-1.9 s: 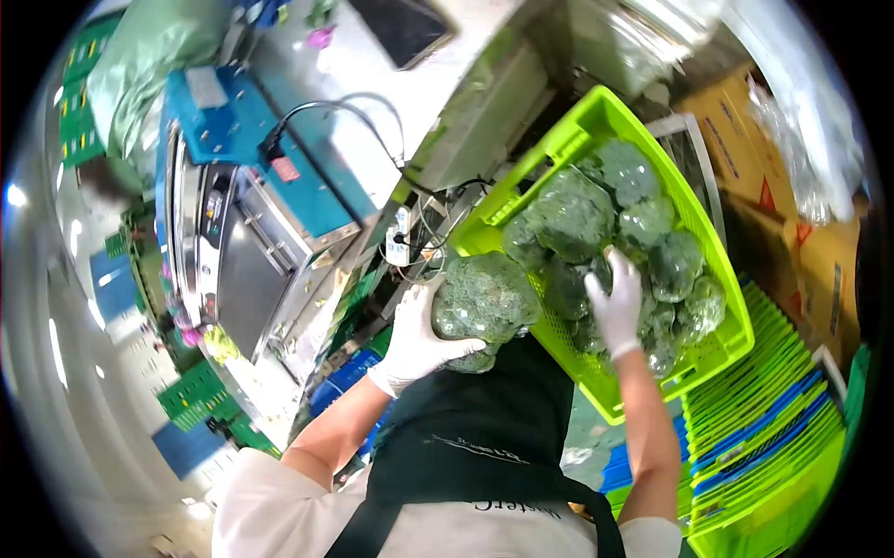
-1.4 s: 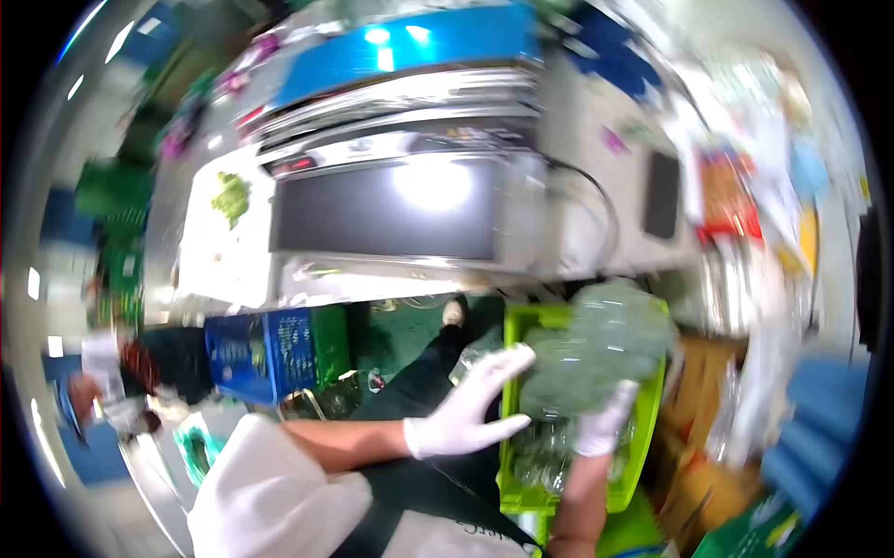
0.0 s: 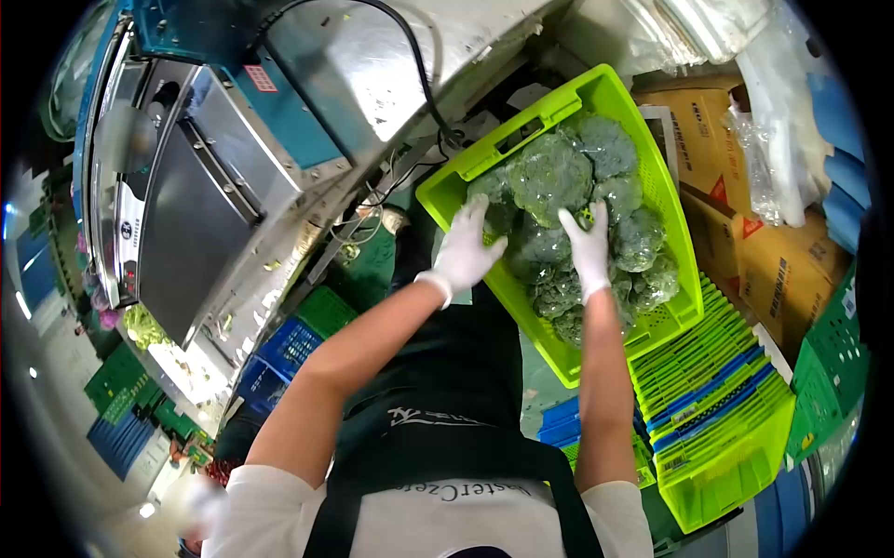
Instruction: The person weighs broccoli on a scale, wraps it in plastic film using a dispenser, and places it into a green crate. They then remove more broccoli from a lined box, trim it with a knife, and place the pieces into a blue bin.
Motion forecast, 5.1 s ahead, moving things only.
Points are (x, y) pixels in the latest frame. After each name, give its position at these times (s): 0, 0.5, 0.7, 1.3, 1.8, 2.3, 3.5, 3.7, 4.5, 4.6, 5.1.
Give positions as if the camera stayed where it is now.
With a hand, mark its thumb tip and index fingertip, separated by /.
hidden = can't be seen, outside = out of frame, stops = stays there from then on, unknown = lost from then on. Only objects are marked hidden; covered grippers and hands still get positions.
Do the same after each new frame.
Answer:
large wrapped broccoli: (549, 176) (556, 175) (577, 180) (556, 173) stops
small wrapped broccoli: (492, 191) (501, 189) (502, 196) (457, 221) (500, 207) (495, 198) (480, 205) stops
medium wrapped broccoli: hidden hidden hidden hidden hidden hidden (577, 291) (579, 299) (612, 349) (613, 348) (611, 335)
left hand: (501, 242)/(479, 199) (515, 220)/(476, 178) (503, 228)/(471, 180) (471, 256)/(417, 208) (499, 242)/(470, 184) (508, 225)/(471, 175) (566, 256)/(574, 247) (563, 264)/(577, 252) (555, 317)/(568, 276) (556, 317)/(566, 275) (548, 316)/(571, 279)
right hand: (563, 210)/(598, 201) (571, 188)/(582, 179) (616, 192)/(595, 182) (558, 196)/(598, 172) (567, 212)/(596, 205) (547, 236)/(569, 229) (578, 288)/(595, 267) (570, 315)/(599, 286) (623, 361)/(621, 344) (629, 362)/(620, 341) (628, 354)/(616, 336)

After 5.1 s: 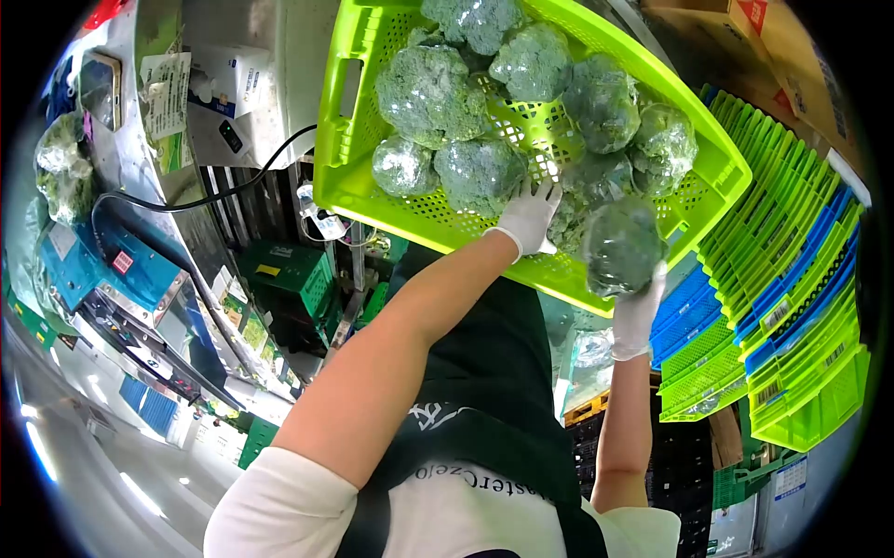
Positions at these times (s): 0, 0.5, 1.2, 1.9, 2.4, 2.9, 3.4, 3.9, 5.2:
medium wrapped broccoli: (622, 246) (514, 120) (521, 117) (521, 117) hidden hidden hidden hidden hidden
translucent plastic sheet: hidden hidden hidden hidden hidden (465, 476) (465, 476) (464, 477) (457, 511)
pale green broccoli head: hidden hidden hidden hidden hidden hidden hidden (478, 469) (463, 514)
left hand: (547, 243)/(556, 186) (543, 236)/(549, 184) (566, 148)/(560, 150) (420, 135)/(411, 129) (378, 360)/(379, 346) (410, 499)/(408, 496) (467, 469)/(477, 473) (482, 473)/(484, 470) (476, 497)/(466, 498)
right hand: (661, 262)/(641, 239) (555, 106)/(548, 108) (600, 213)/(603, 177) (483, 119)/(514, 68) (436, 231)/(429, 188) (368, 382)/(369, 368) (358, 398)/(360, 389) (379, 425)/(380, 415) (380, 421)/(382, 410)

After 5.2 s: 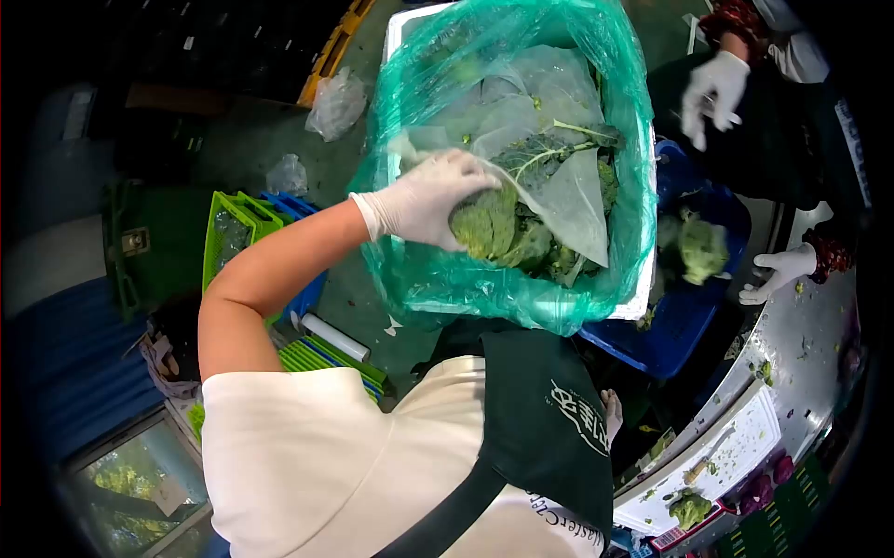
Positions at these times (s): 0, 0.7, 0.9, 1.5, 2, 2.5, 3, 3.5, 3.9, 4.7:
translucent plastic sheet: (531, 151) (596, 114) (596, 114) (596, 114) (596, 114) (596, 114) (596, 114) (556, 92) (520, 107) (520, 107)
pale green broccoli head: (485, 220) (458, 162) (463, 123) stops
leafy broccoli head: (528, 244) (528, 244) (531, 240) (547, 211) (593, 183) (575, 190) (490, 244) stops
large long-stalked broccoli head: hidden (602, 198) (602, 198) (602, 198) (602, 198) (602, 198) (602, 198) (602, 198) (610, 200) (653, 177)
left hand: (457, 242)/(500, 184) (514, 172)/(513, 135) (520, 255)/(521, 224) (529, 201)/(543, 182) (554, 149)/(591, 172) (540, 167)/(580, 187) (581, 260)/(580, 224) (588, 139)/(582, 131) (583, 223)/(595, 163) (610, 166)/(616, 133)
right hand: (614, 396)/(611, 387) (619, 387)/(616, 380) (613, 386)/(610, 379) (614, 377)/(613, 368) (648, 354)/(649, 336) (645, 342)/(649, 322) (638, 360)/(639, 344) (639, 382)/(639, 368) (636, 374)/(638, 361) (657, 372)/(656, 358)

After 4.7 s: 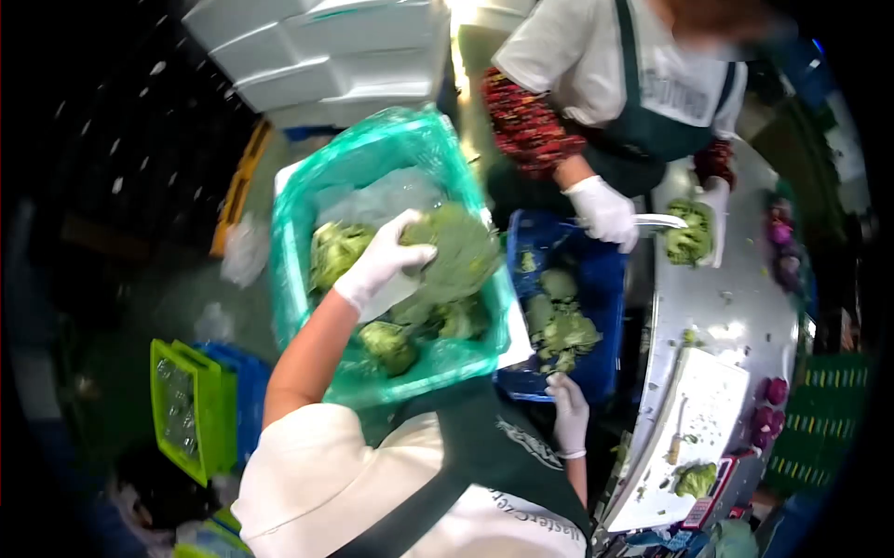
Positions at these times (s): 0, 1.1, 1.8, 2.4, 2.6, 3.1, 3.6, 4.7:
large long-stalked broccoli head: (451, 251) (584, 360) (594, 386) (612, 390) (608, 392) (592, 385) (584, 394) (579, 382)
wooden-handled knife: (677, 431) (677, 431) (677, 431) (679, 414) (661, 419) (630, 420) (608, 417) (613, 394)
left hand: (431, 255)/(434, 230) (556, 318)/(571, 314) (562, 350)/(583, 368) (575, 358)/(595, 365) (571, 357)/(593, 364) (554, 351)/(570, 351) (548, 350)/(570, 360) (549, 347)/(569, 370)
right hand: (558, 388)/(555, 378) (595, 381)/(614, 352) (658, 414)/(670, 404) (673, 441)/(681, 431) (655, 439)/(662, 425) (637, 439)/(643, 425) (619, 437)/(623, 421) (619, 409)/(624, 401)

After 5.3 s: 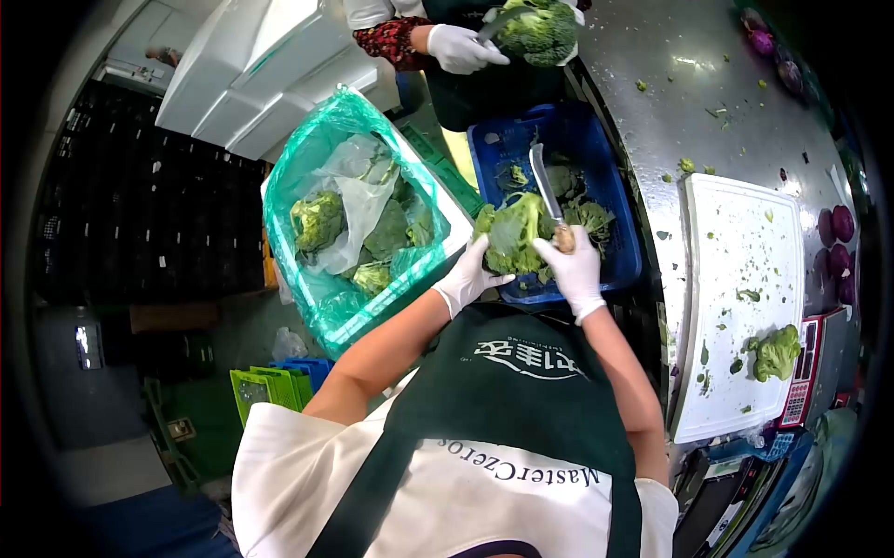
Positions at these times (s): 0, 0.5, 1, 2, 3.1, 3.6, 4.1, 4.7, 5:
large long-stalked broccoli head: (514, 233) (490, 212) (495, 216) (498, 229) (488, 245) (489, 220) (505, 232) (495, 218) (551, 226)
wooden-handled knife: (550, 198) (585, 213) (547, 245) (597, 231) (616, 226) (551, 242) (553, 239) (590, 269) (616, 216)
left hand: (489, 229)/(500, 228) (483, 227)/(458, 196) (474, 221)/(464, 206) (459, 220)/(498, 218) (468, 241)/(477, 216) (491, 242)/(455, 192) (503, 253)/(474, 210) (497, 248)/(463, 202) (544, 280)/(514, 188)
right hand: (535, 242)/(559, 243) (588, 252)/(597, 243) (558, 264)/(565, 257) (596, 262)/(598, 253) (622, 244)/(629, 237) (555, 259)/(561, 262) (553, 253)/(563, 257) (591, 292)/(588, 306) (595, 241)/(591, 226)

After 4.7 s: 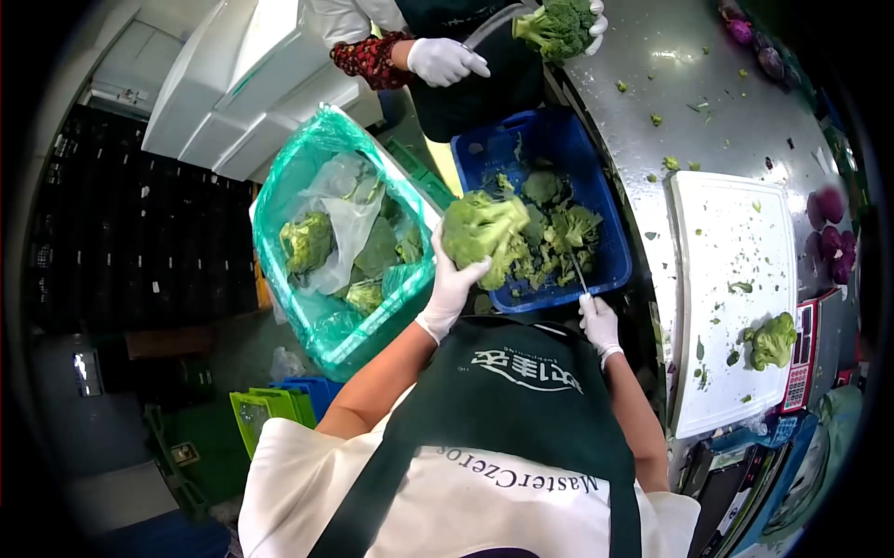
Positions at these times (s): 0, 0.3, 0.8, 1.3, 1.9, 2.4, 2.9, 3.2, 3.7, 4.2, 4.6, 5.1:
large long-stalked broccoli head: (482, 233) (538, 239) (536, 248) (534, 252) (508, 244) (509, 246) (516, 255) (512, 255) (509, 261) (510, 258) (518, 263) (513, 265)
wooden-handled knife: (580, 275) (601, 224) (595, 248) (614, 246) (548, 276) (549, 270) (556, 274) (548, 275) (547, 277) (626, 243) (528, 256) (594, 252)
left hand: (485, 263)/(450, 218) (533, 292)/(498, 204) (526, 271)/(509, 216) (522, 269)/(513, 222) (497, 246)/(486, 219) (502, 252)/(490, 221) (506, 256)/(498, 229) (499, 253)/(490, 234) (496, 257)/(486, 238) (494, 257)/(484, 237) (502, 266)/(495, 237) (496, 278)/(496, 240)
right hand: (582, 297)/(580, 311) (582, 250)/(577, 234) (554, 296)/(566, 249) (587, 268)/(579, 270) (568, 296)/(576, 278) (569, 292)/(578, 273) (579, 294)/(588, 276) (568, 295)/(577, 278) (570, 298)/(581, 280) (639, 275)/(647, 266) (543, 278)/(553, 252) (577, 265)/(585, 245)

